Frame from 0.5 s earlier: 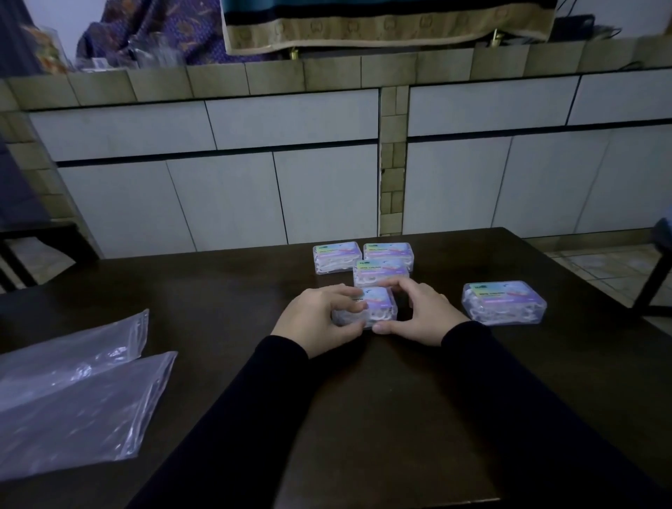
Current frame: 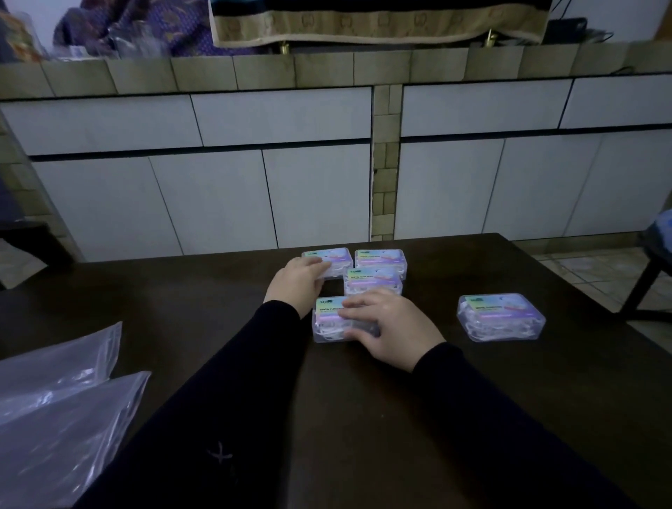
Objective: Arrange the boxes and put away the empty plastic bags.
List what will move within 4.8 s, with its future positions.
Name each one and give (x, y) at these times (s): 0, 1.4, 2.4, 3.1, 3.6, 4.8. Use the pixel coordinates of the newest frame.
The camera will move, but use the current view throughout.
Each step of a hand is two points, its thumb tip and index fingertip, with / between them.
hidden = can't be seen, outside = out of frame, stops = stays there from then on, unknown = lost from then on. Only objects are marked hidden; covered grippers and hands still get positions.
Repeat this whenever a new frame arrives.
small clear box with pastel label: (327, 262) (169, 261) stops
small clear box with pastel label: (344, 318) (211, 257) stops
small clear box with pastel label: (380, 260) (380, 260) (380, 260) (349, 258) (270, 261) (261, 253)
small clear box with pastel label: (373, 281) (373, 281) (373, 281) (385, 282) (328, 262) (306, 252)
left hand: (318, 278)/(326, 260) (165, 275)/(162, 255) (291, 260)/(296, 240) (350, 262)/(346, 256) (255, 269)/(264, 266) (278, 275)/(278, 261)
right hand: (343, 326)/(332, 302) (215, 261)/(212, 249) (306, 273)/(307, 253) (381, 286)/(380, 260) (323, 265)/(324, 244) (302, 259)/(307, 236)

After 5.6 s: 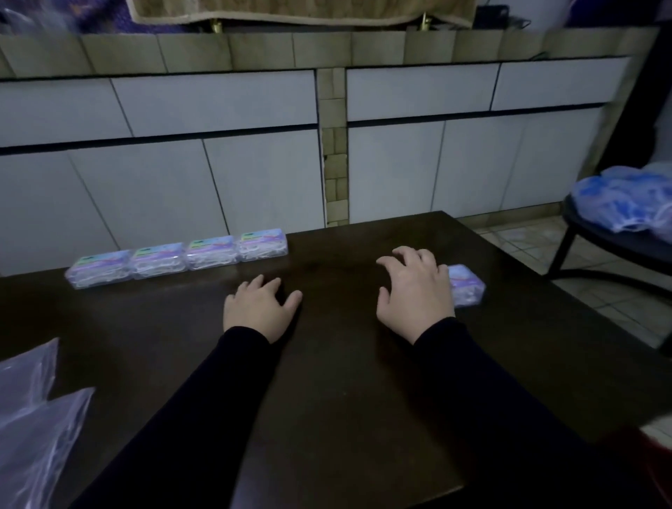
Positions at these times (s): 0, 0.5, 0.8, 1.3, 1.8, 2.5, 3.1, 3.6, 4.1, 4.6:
small clear box with pastel label: (458, 285) (422, 277) (360, 262) (319, 240) (311, 237) (308, 237) (308, 237) (308, 237) hidden hidden
empty clear plastic bags: (32, 425) (32, 425) (32, 425) (32, 425) (32, 425) (32, 425) outside outside hidden outside
left hand: (300, 288)/(278, 275) (298, 290)/(278, 278) (297, 289)/(278, 278) (295, 289)/(277, 277) (293, 287)/(276, 277) (245, 289)/(239, 277) (18, 437)/outside outside unknown
right hand: (378, 286)/(378, 251) (395, 309)/(399, 268) (334, 276)/(343, 255) (309, 250)/(303, 230) (304, 245)/(295, 224) (252, 269)/(243, 248) outside outside outside outside

